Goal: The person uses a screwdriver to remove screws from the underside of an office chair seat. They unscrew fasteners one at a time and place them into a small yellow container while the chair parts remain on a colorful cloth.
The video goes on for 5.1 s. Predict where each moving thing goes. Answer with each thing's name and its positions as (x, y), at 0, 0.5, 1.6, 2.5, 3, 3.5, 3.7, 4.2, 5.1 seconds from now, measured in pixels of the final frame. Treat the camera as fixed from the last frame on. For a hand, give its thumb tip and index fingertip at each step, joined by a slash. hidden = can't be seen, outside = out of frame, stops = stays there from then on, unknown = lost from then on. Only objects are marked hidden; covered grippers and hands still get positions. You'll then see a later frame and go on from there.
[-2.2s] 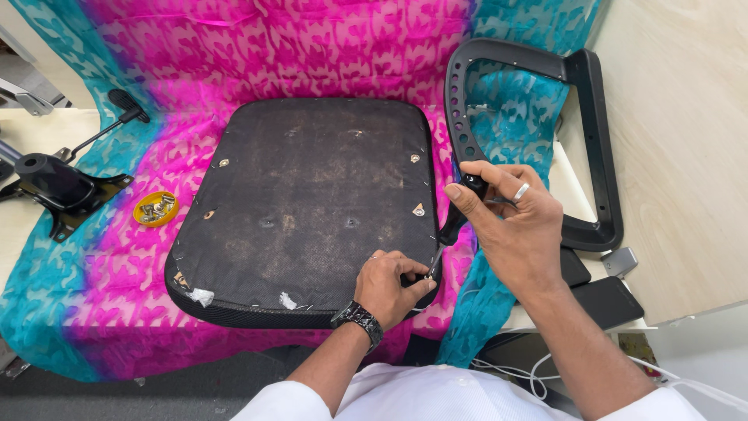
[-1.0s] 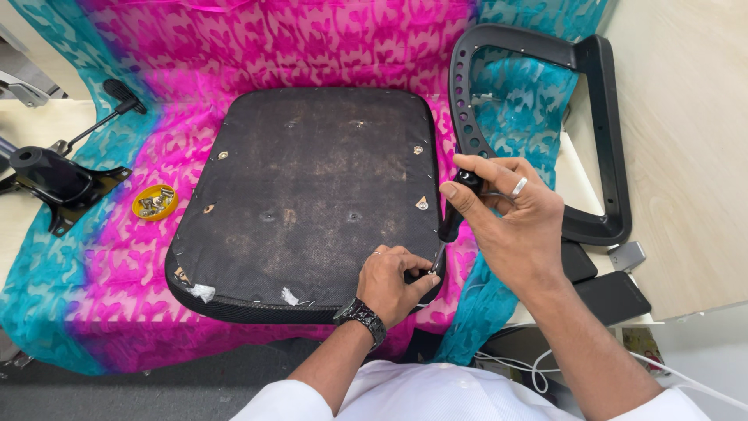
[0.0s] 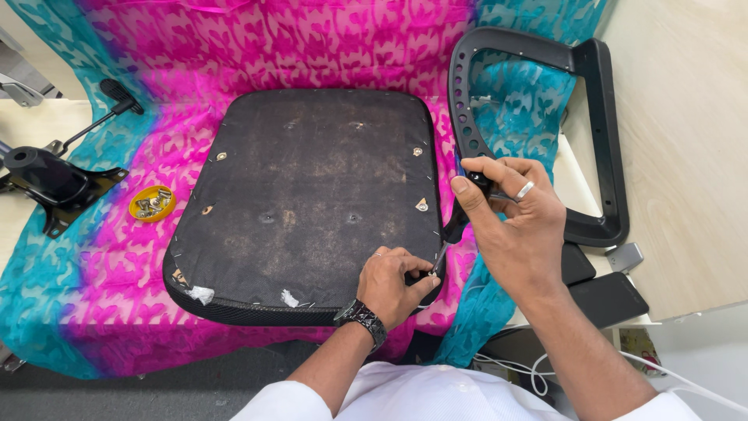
black-handled screwdriver: (457, 221) (458, 221) (452, 221) (451, 220) (453, 221) (455, 224) (454, 219) (451, 219) (436, 227)
right hand: (459, 186)/(468, 166) (460, 186)/(467, 163) (451, 187)/(454, 154) (449, 189)/(456, 166) (454, 186)/(465, 165) (456, 189)/(468, 168) (457, 183)/(464, 157) (456, 187)/(466, 156) (434, 201)/(452, 167)

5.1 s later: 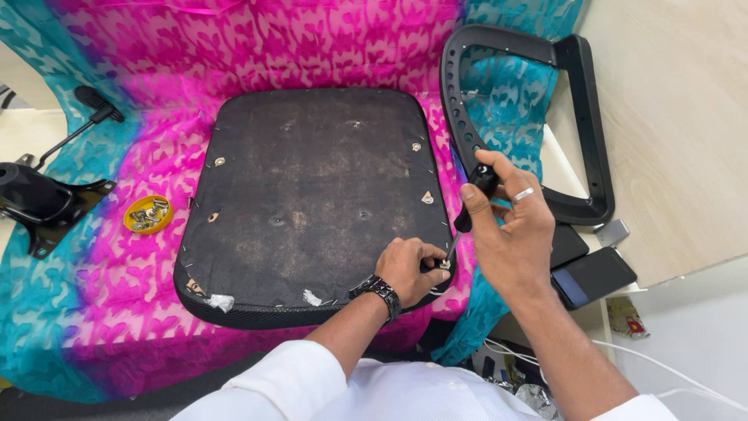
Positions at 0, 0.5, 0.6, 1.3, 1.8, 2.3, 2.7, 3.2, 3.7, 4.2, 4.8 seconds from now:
black-handled screwdriver: (467, 214) (468, 218) (470, 215) (488, 216) (476, 215) (469, 210) stops
right hand: (465, 190)/(481, 157) (462, 195)/(474, 163) (469, 192)/(476, 157) (487, 196)/(499, 161) (467, 191)/(482, 159) (470, 184)/(475, 151) (465, 191)/(477, 159) (464, 188)/(475, 159) (459, 187)/(472, 161) (466, 191)/(475, 166) (465, 188)/(473, 160)

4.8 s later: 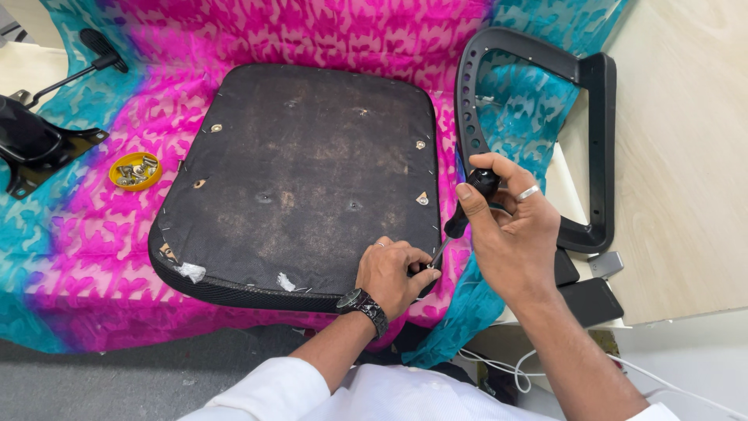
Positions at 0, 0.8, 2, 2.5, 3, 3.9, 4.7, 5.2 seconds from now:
right hand: (460, 189)/(475, 161) (479, 183)/(489, 152) (482, 184)/(492, 162) (489, 186)/(503, 165) (482, 187)/(499, 163) (479, 178)/(490, 152) (475, 174)/(485, 150) (479, 180)/(491, 148)

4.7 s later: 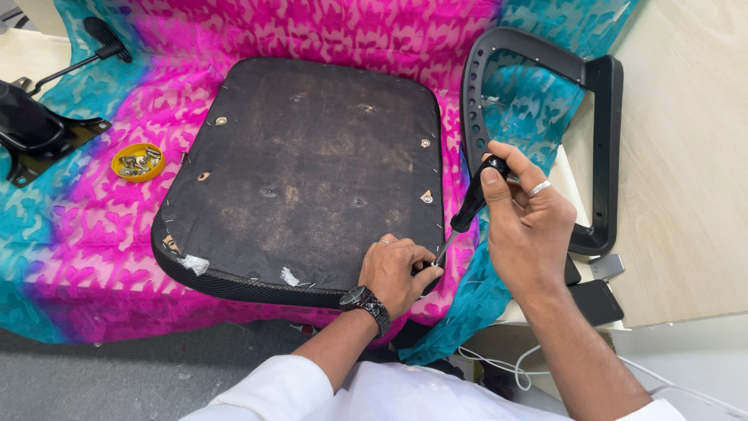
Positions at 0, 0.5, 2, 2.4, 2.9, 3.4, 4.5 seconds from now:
black-handled screwdriver: (466, 213) (470, 214) (473, 220) (477, 221) (478, 218) (475, 219) (479, 224)
right hand: (483, 173)/(493, 149) (487, 179)/(500, 147) (481, 187)/(500, 158) (493, 183)/(506, 165) (506, 183)/(508, 159) (499, 183)/(506, 153) (496, 192)/(516, 166)

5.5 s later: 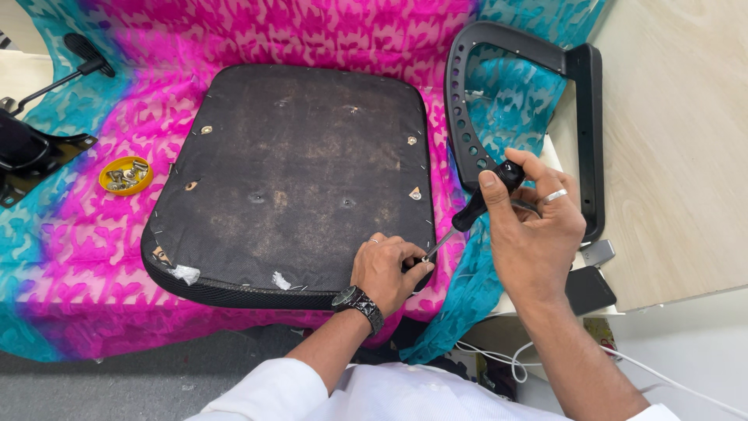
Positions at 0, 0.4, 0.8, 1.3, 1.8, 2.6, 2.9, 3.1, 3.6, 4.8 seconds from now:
right hand: (487, 180)/(508, 155) (497, 177)/(510, 154) (498, 177)/(502, 150) (492, 176)/(499, 146) (497, 176)/(506, 144) (479, 177)/(492, 156) (504, 174)/(503, 153) (486, 176)/(496, 156) (483, 179)/(497, 155) (473, 176)/(489, 148)

